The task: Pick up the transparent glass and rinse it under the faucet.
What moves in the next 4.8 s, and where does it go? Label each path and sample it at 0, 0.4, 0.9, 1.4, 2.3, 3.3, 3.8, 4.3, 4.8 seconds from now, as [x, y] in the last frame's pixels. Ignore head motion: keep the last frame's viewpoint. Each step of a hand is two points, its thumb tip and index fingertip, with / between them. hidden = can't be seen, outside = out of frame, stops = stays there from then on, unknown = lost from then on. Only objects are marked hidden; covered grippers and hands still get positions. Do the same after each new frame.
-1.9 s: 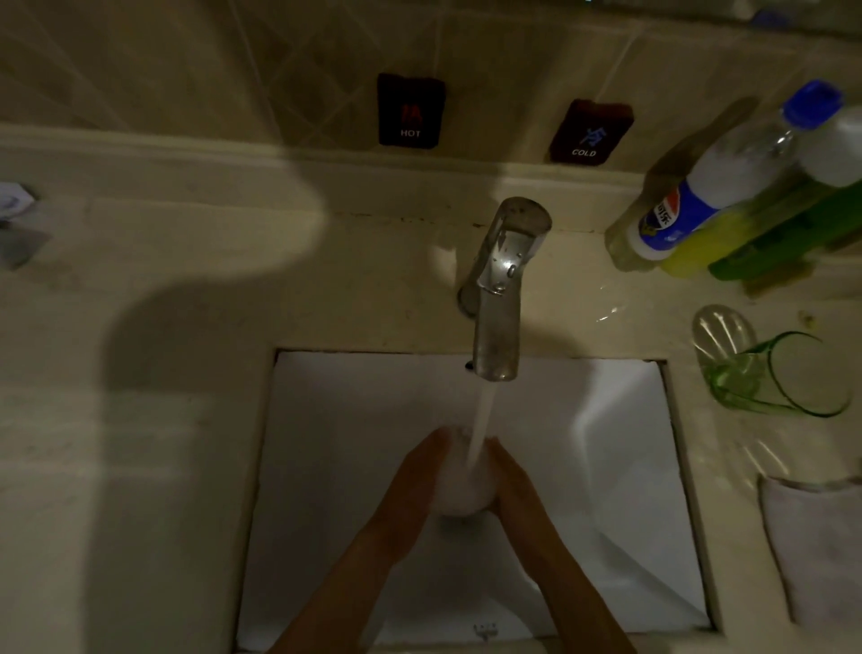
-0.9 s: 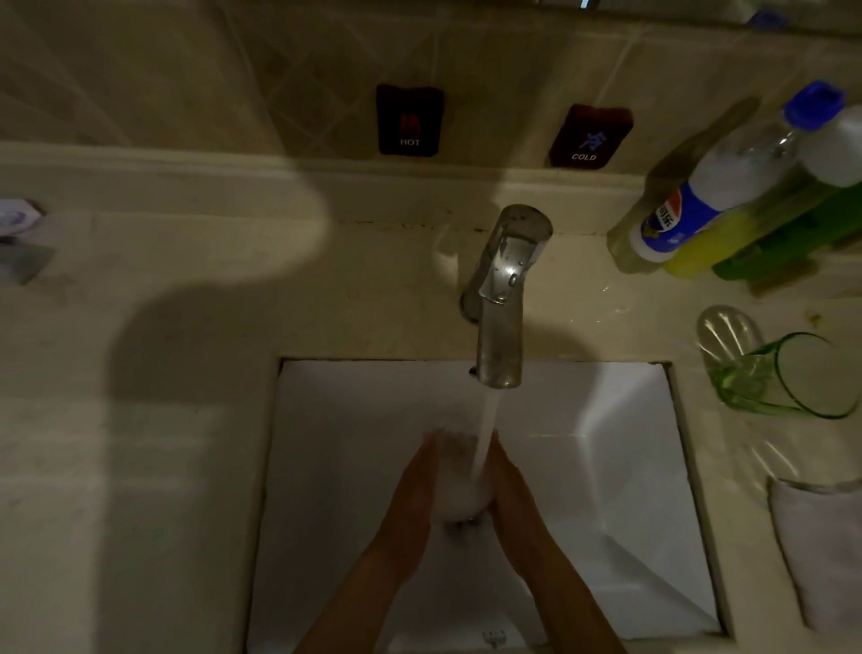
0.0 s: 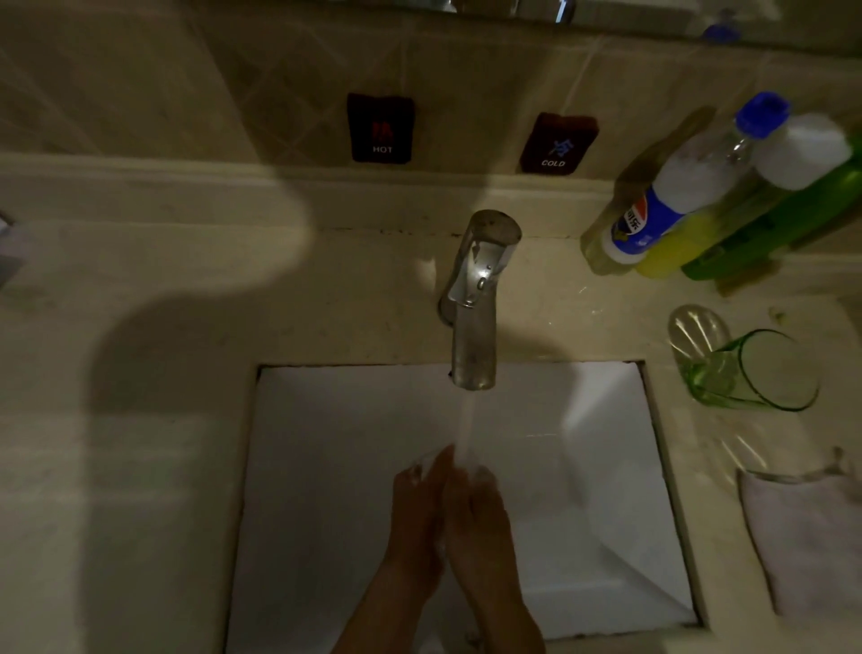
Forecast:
transparent glass: [446, 492] [444, 500] [447, 498] [438, 502] [456, 501] [463, 499] [459, 491] [452, 483] [457, 468]
left hand: [460, 460]/[469, 472] [438, 448]/[440, 465] [440, 451]/[450, 471] [442, 455]/[456, 472] [447, 446]/[469, 464] [453, 453]/[480, 464] [442, 450]/[474, 476] [420, 446]/[455, 456] [420, 439]/[449, 438]
right hand: [449, 474]/[448, 480] [444, 469]/[429, 489] [444, 439]/[443, 444] [434, 471]/[457, 455] [476, 445]/[468, 438] [474, 447]/[448, 473] [483, 465]/[457, 467] [509, 463]/[489, 455] [491, 339]/[458, 257]

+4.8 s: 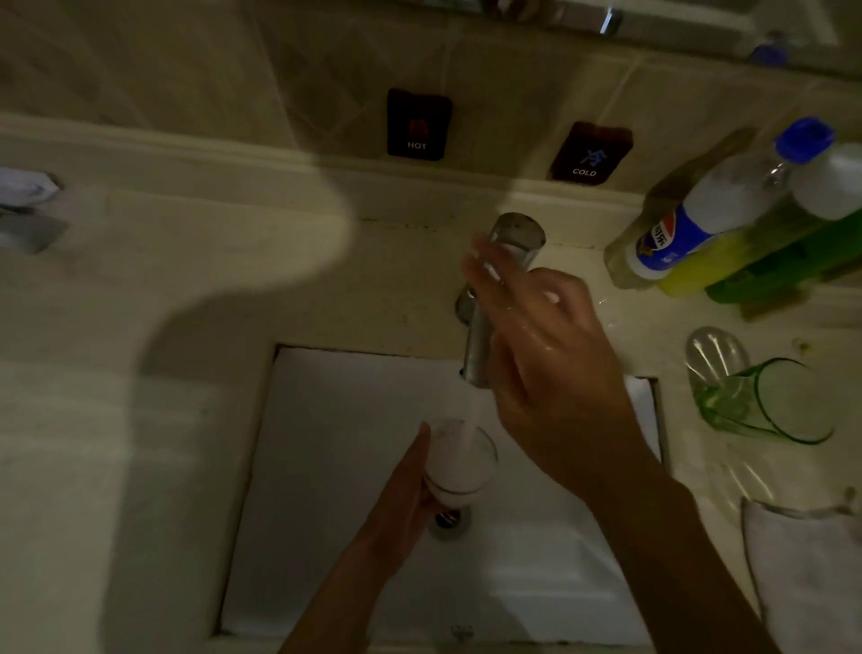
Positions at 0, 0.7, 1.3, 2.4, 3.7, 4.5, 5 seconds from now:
transparent glass: [459, 464] [466, 467] [552, 508] [619, 531] [606, 517] [611, 530] [601, 543]
left hand: [426, 431]/[454, 435] [428, 440]/[456, 443] [444, 511]/[499, 511] outside/[404, 637] [403, 647]/[403, 631] [427, 626]/[422, 642] [427, 618]/[421, 631]
right hand: [506, 338]/[481, 255] [482, 541]/[513, 451] [515, 565]/[555, 472] [594, 606]/[626, 495] [590, 590]/[593, 460] [590, 591]/[577, 465] [572, 628]/[571, 490]

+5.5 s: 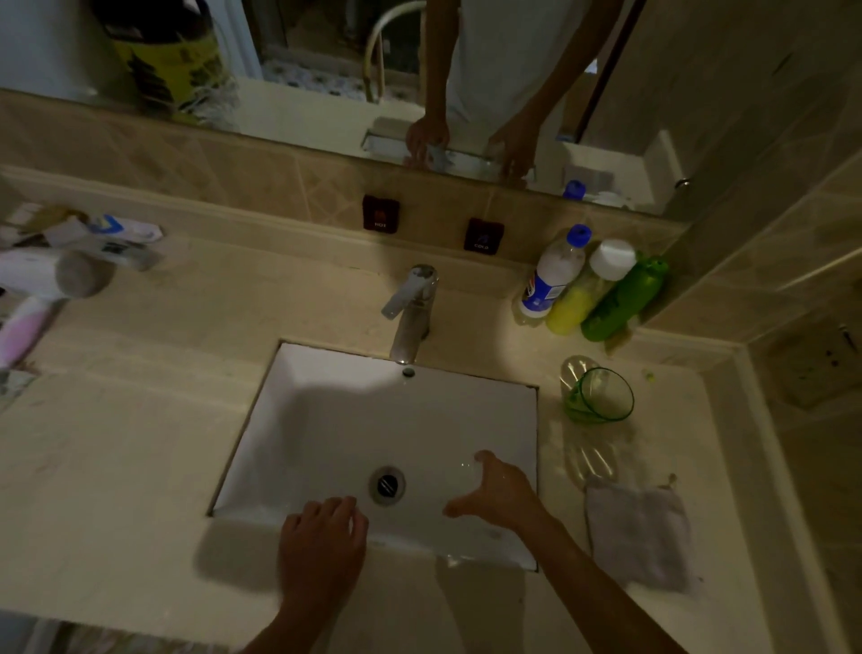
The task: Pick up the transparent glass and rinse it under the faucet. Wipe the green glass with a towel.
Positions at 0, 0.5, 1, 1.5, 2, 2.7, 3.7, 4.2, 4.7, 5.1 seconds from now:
transparent glass: [470, 484] [460, 483] [503, 484] [691, 468] [680, 411] [679, 402] [683, 410] stops
green glass: [599, 396] [599, 396] [599, 396] [599, 396] [599, 396] [599, 396] [595, 391] [539, 463] [457, 498] [425, 477]
left hand: [354, 529]/[349, 527] [353, 528]/[346, 536] [348, 531]/[340, 539] [349, 525]/[340, 539] [341, 531]/[337, 539] [343, 534]/[333, 540] [345, 532]/[335, 540] [350, 494]/[364, 504] [477, 513]/[459, 452] [459, 496]/[420, 434]
right hand: [436, 514]/[473, 457] [425, 511]/[463, 457] [482, 507]/[516, 461] [659, 472]/[713, 460] [660, 434]/[705, 403] [657, 434]/[698, 391] [577, 415]/[602, 376] [535, 490]/[552, 430] [453, 454]/[484, 438] [505, 479]/[499, 473]

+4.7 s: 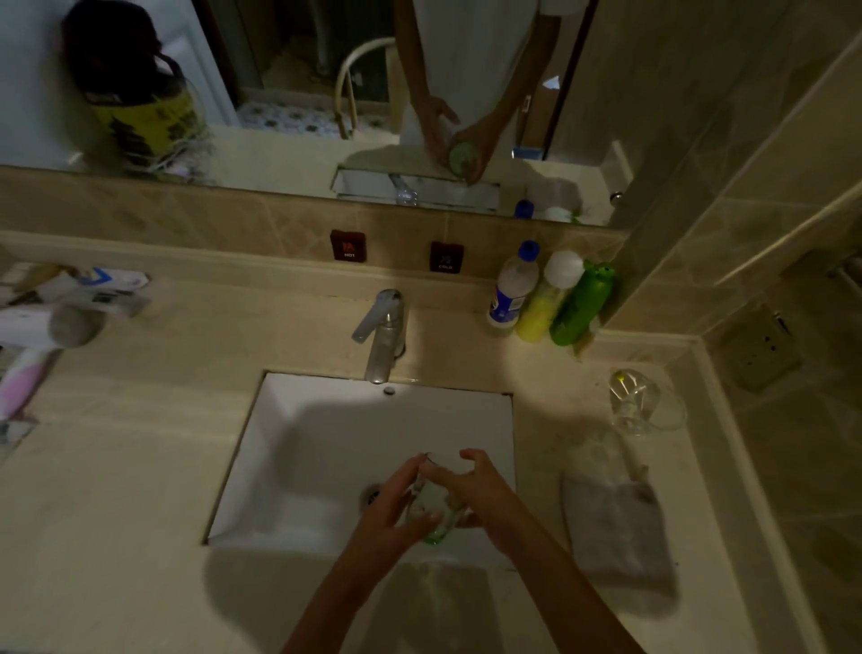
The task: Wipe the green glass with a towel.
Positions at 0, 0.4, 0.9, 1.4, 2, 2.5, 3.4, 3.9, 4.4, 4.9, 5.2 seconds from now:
green glass: [432, 506] [401, 488] [398, 501] [445, 499] [408, 509] [359, 485] [313, 440] [337, 435] [341, 443] [324, 452] [331, 455]
pale gray towel: [616, 531] [616, 531] [641, 529] [616, 499] [424, 504] [369, 450] [274, 415] [306, 410] [323, 431] [303, 442] [311, 425]
left hand: [446, 516]/[430, 462] [426, 502]/[397, 448] [423, 505]/[411, 479] [439, 470]/[454, 476] [399, 449]/[430, 456] [353, 450]/[381, 463] [318, 409]/[317, 392] [313, 398]/[348, 416] [312, 402]/[356, 420] [311, 408]/[348, 430] [314, 411]/[352, 416]
right hand: [421, 463]/[456, 447] [473, 483]/[468, 478] [582, 494]/[588, 497] [643, 487]/[632, 484] [426, 493]/[438, 444] [380, 424]/[380, 425] [314, 394]/[327, 364] [340, 370]/[354, 345] [345, 388]/[367, 361] [323, 441]/[359, 400] [331, 407]/[362, 373]

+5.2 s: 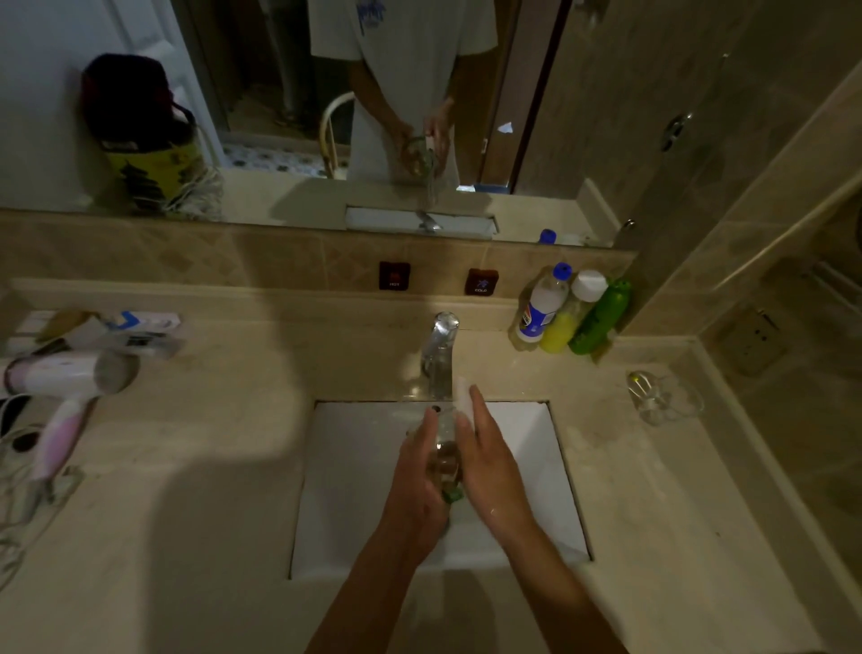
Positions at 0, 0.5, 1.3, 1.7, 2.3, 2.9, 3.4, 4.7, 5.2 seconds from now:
green glass: [443, 461] [463, 459] [450, 453] [456, 451] [453, 473] [465, 489] [492, 483] [462, 492] [467, 491]
pale gray towel: [462, 425] [481, 429] [477, 427] [490, 437] [512, 484] [478, 524] [501, 518] [489, 487] [483, 494]
left hand: [439, 418]/[456, 423] [447, 426]/[474, 429] [455, 422]/[472, 424] [471, 426]/[467, 436] [453, 420]/[489, 448] [505, 458]/[484, 481] [497, 446]/[482, 461] [456, 451]/[468, 487] [449, 449]/[452, 467]
right hand: [461, 411]/[470, 381] [491, 390]/[484, 372] [472, 416]/[483, 387] [490, 417]/[504, 385] [480, 517]/[467, 472] [465, 529]/[452, 514] [471, 529]/[463, 507] [464, 542]/[438, 502] [460, 542]/[438, 496]

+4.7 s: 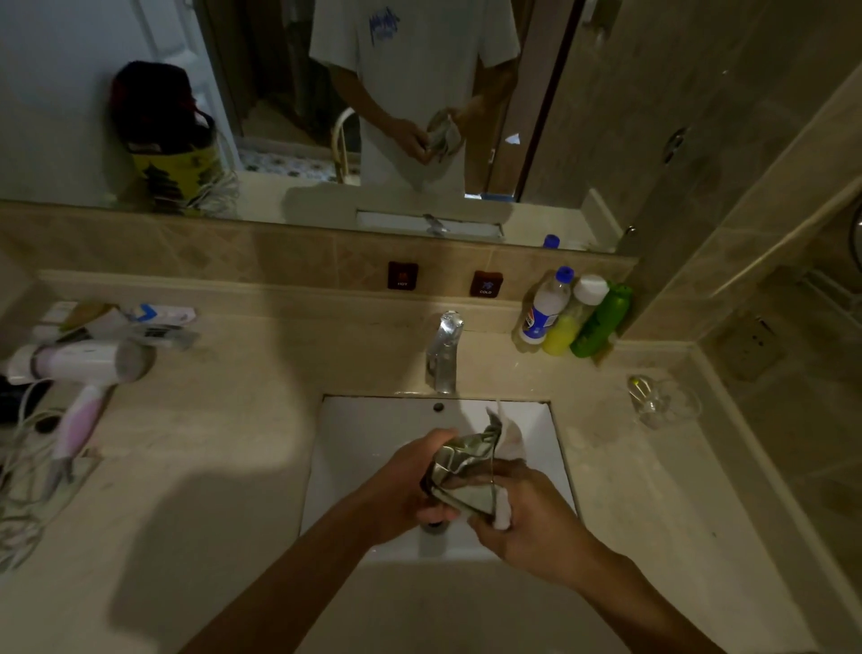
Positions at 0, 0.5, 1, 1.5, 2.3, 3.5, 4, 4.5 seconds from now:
green glass: [465, 475] [469, 477] [454, 489] [445, 491] [452, 490] [455, 529] [455, 469] hidden
pale gray towel: [490, 469] [484, 477] [476, 481] [463, 480] [464, 493] [474, 517] [509, 420] [461, 405]
left hand: [460, 436]/[471, 470] [453, 435]/[455, 455] [438, 453]/[447, 485] [424, 440]/[451, 491] [427, 448]/[434, 464] [492, 506]/[473, 447] [465, 436]/[452, 412] [456, 390]/[480, 396]
right hand: [466, 519]/[442, 481] [462, 522]/[442, 478] [458, 531]/[433, 488] [443, 532]/[422, 495] [438, 537]/[427, 490] [486, 564]/[460, 548] [500, 419]/[468, 403] [457, 446]/[464, 376]

